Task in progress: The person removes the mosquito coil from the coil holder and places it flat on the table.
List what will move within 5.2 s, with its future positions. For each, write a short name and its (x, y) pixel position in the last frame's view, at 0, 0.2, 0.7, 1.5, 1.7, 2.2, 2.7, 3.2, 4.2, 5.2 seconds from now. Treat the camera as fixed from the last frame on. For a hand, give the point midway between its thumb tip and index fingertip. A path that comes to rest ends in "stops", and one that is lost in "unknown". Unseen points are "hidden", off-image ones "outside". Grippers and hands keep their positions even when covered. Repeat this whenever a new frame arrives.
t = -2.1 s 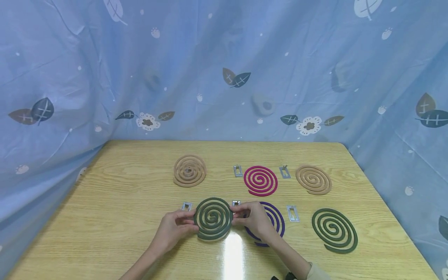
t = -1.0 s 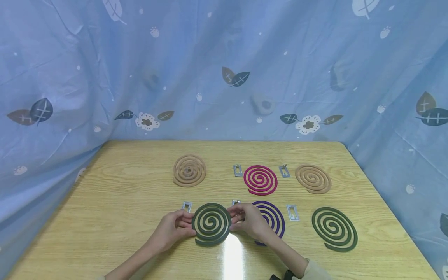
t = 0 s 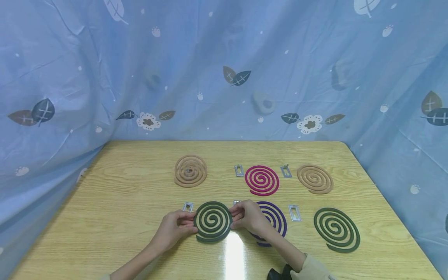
left hand: (198, 225) (198, 225) (198, 225) (197, 226) (197, 227) (194, 215) (186, 189) (183, 178) (174, 170) (176, 170)
right hand: (231, 223) (231, 223) (231, 222) (231, 223) (230, 223) (229, 206) (217, 186) (212, 174) (209, 171) (206, 170)

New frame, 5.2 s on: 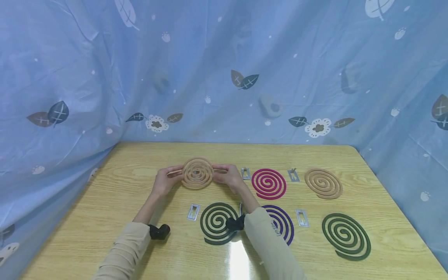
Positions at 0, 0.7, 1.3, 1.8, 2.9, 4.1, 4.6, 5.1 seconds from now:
tan mosquito coil: (197, 173) (200, 174) (203, 176) (208, 178) (217, 180) (221, 181) stops
left hand: (183, 172) (185, 173) (188, 176) (194, 179) (203, 179) (208, 181) stops
right hand: (213, 172) (213, 172) (217, 175) (224, 179) (232, 181) (236, 183) stops

